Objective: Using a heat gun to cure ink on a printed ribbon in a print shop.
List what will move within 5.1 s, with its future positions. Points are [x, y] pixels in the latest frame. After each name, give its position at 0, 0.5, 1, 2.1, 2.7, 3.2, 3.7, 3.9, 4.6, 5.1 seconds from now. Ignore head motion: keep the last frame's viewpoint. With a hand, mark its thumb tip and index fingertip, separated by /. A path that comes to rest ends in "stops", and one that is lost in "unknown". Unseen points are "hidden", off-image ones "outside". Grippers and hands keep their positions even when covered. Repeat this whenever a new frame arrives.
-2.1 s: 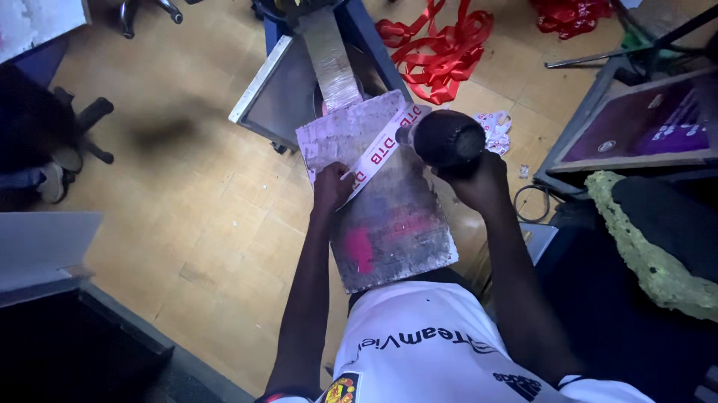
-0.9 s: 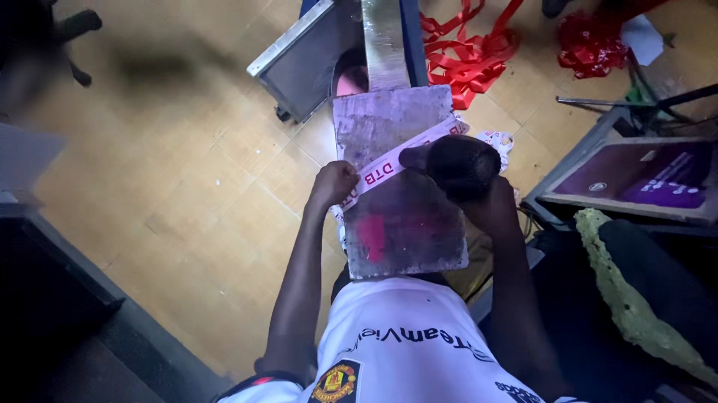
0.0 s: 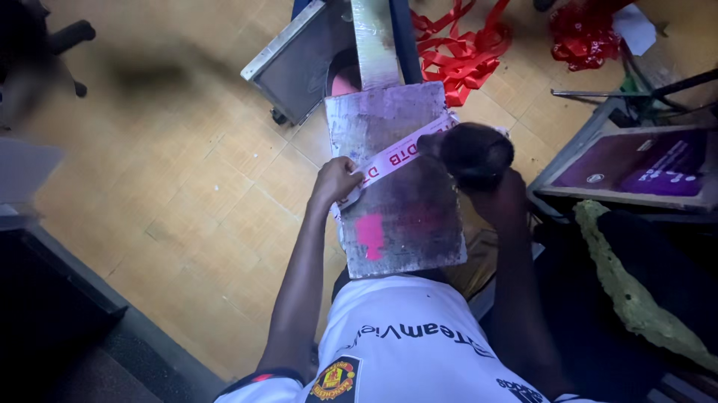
black hair dryer (heat gun): [471, 152] [480, 146] [484, 145] [475, 155] [454, 162] [494, 141] [486, 146] [493, 144] [483, 147] [457, 174]
white ribbon with red DTB print: [395, 158] [401, 153] [400, 154] [399, 154] [387, 162] [404, 153] [401, 155] [414, 156] [397, 168] [389, 178]
left hand: [366, 183]/[359, 181] [375, 171]/[367, 170] [368, 172]/[361, 169] [364, 169]/[361, 171] [367, 168]/[367, 171] [377, 167]/[368, 161] [386, 161]/[385, 163] [404, 154]/[404, 157] [368, 170]/[366, 166] [371, 177]/[364, 181]
right hand: [463, 183]/[476, 175] [470, 178]/[483, 171] [475, 172]/[489, 173] [447, 187]/[468, 169] [442, 196]/[460, 165] [474, 169]/[466, 147] [445, 175]/[474, 145] [476, 160]/[483, 145] [461, 181]/[478, 165] [450, 204]/[464, 192]

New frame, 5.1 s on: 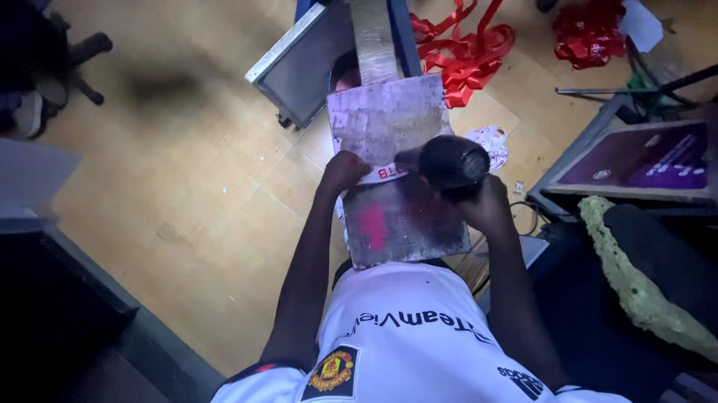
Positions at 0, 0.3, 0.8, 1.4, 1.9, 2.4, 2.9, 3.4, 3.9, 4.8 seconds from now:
black hair dryer (heat gun): [450, 162] [464, 159] [432, 162] [446, 151] [450, 149] [439, 153] [437, 158] [469, 151] [472, 150] [484, 152]
white ribbon with red DTB print: [387, 172] [386, 157] [373, 158] [381, 156] [381, 156] [375, 157] [390, 145] [387, 159] [398, 152] [402, 151]
left hand: [369, 171]/[363, 175] [363, 152]/[363, 150] [357, 154]/[360, 153] [358, 153]/[360, 154] [358, 151]/[360, 153] [357, 151]/[361, 152] [380, 151]/[370, 147] [348, 163]/[351, 164] [368, 154]/[367, 159] [383, 145]/[379, 148]
right hand: [443, 192]/[458, 181] [455, 191]/[465, 180] [430, 195]/[438, 176] [438, 184]/[456, 163] [438, 179]/[452, 159] [439, 181]/[454, 169] [441, 174]/[454, 168] [453, 173]/[464, 170] [463, 174]/[476, 167] [455, 189]/[474, 175]

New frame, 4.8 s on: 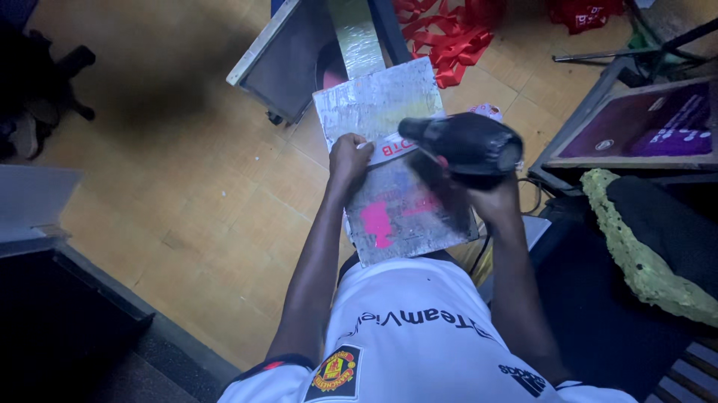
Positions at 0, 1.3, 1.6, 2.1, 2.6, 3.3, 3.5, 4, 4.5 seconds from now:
black hair dryer (heat gun): [471, 143] [502, 140] [460, 154] [450, 167] [451, 174] [460, 175] [479, 172] [471, 167] [455, 153]
white ribbon with red DTB print: [389, 148] [392, 153] [376, 169] [380, 174] [385, 171] [389, 163] [396, 160] [386, 155] [377, 155]
left hand: [368, 143]/[366, 146] [359, 169]/[363, 169] [332, 176]/[334, 176] [360, 181]/[348, 178] [360, 178]/[359, 180] [363, 165]/[365, 167] [361, 164]/[363, 165] [351, 165]/[354, 164] [346, 171]/[335, 169]
right hand: [444, 185]/[463, 167] [459, 183]/[479, 167] [437, 186]/[458, 169] [434, 197]/[454, 179] [439, 203]/[456, 188] [436, 197]/[457, 178] [447, 198]/[465, 180] [448, 194]/[465, 176] [444, 179]/[462, 163]

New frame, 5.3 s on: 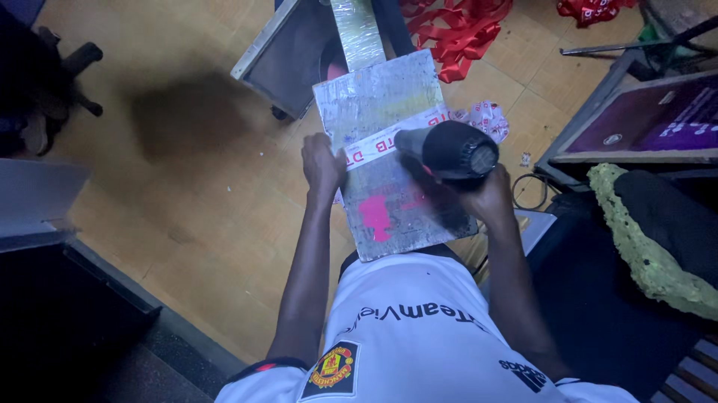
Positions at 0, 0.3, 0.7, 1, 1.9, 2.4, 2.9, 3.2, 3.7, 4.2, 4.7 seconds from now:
black hair dryer (heat gun): [454, 149] [463, 143] [468, 142] [460, 150] [441, 124] [433, 131] [441, 140] [462, 120] [470, 117] [439, 153] [460, 150]
white ribbon with red DTB print: [379, 144] [382, 143] [388, 142] [380, 137] [362, 131] [367, 125] [394, 117] [388, 123] [393, 132] [371, 158] [385, 149]
left hand: [339, 152]/[329, 146] [346, 163]/[330, 165] [351, 160]/[344, 161] [340, 156]/[337, 158] [326, 149]/[315, 148] [343, 134]/[339, 132] [361, 122]/[365, 127] [363, 124]/[367, 127] [375, 131]/[380, 133] [352, 161]/[346, 167] [351, 167]/[349, 152]
right hand: [441, 177]/[459, 159] [446, 172]/[462, 157] [446, 172]/[462, 155] [443, 180]/[464, 161] [426, 152]/[445, 138] [436, 153]/[452, 135] [426, 165]/[443, 148] [452, 150]/[463, 143] [431, 153]/[448, 138] [427, 184]/[447, 163] [443, 178]/[461, 165]

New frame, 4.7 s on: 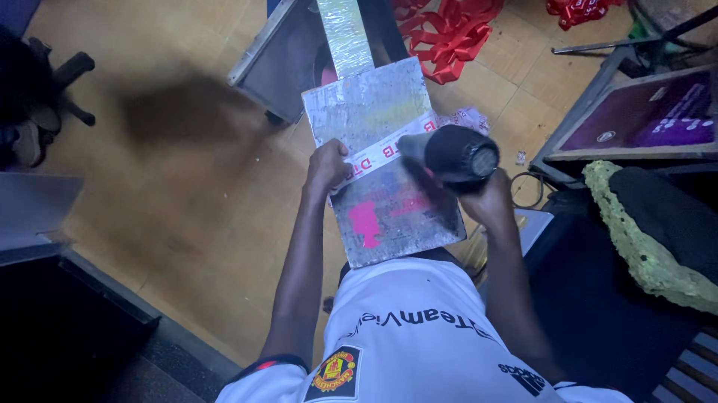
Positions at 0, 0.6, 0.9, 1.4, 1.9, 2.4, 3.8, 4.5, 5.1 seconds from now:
black hair dryer (heat gun): [455, 153] [456, 152] [464, 145] [464, 146] [462, 144] [501, 128] [441, 155] [462, 152] [475, 148]
white ribbon with red DTB print: [381, 153] [382, 150] [388, 147] [388, 147] [380, 143] [394, 138] [368, 160] [378, 156] [388, 151]
left hand: [348, 172]/[345, 157] [351, 167]/[350, 158] [361, 166]/[357, 164] [370, 149]/[363, 145] [330, 159]/[328, 160] [362, 154]/[355, 152] [330, 163]/[335, 162] [335, 164]/[339, 162] [348, 163]/[345, 166]
right hand: [439, 182]/[457, 168] [437, 176]/[457, 166] [433, 181]/[450, 162] [444, 171]/[463, 156] [444, 174]/[463, 153] [459, 173]/[479, 150] [422, 184]/[446, 163] [440, 179]/[463, 165] [466, 179]/[480, 166]

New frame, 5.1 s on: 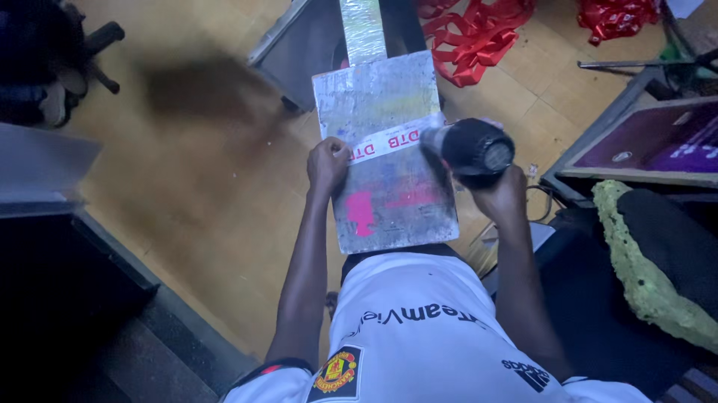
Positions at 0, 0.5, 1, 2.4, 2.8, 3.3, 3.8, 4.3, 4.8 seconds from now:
black hair dryer (heat gun): [473, 147] [461, 141] [452, 149] [492, 127] [437, 148] [456, 139] [440, 135] [443, 138] [445, 150]
white ribbon with red DTB print: [389, 142] [383, 145] [387, 144] [387, 135] [369, 147] [366, 141] [367, 154] [378, 153] [380, 153]
left hand: [348, 149]/[345, 152] [344, 149]/[345, 151] [365, 152]/[360, 144] [355, 122]/[354, 115] [333, 155]/[328, 149] [337, 162]/[338, 160] [342, 159]/[349, 156] [359, 153]/[359, 155] [368, 156]/[366, 156]
right hand: [460, 176]/[478, 166] [454, 169]/[467, 163] [437, 171]/[453, 165] [456, 147]/[483, 136] [429, 175]/[445, 163] [430, 163]/[452, 154] [417, 161]/[440, 145] [425, 167]/[442, 153] [430, 176]/[447, 161]

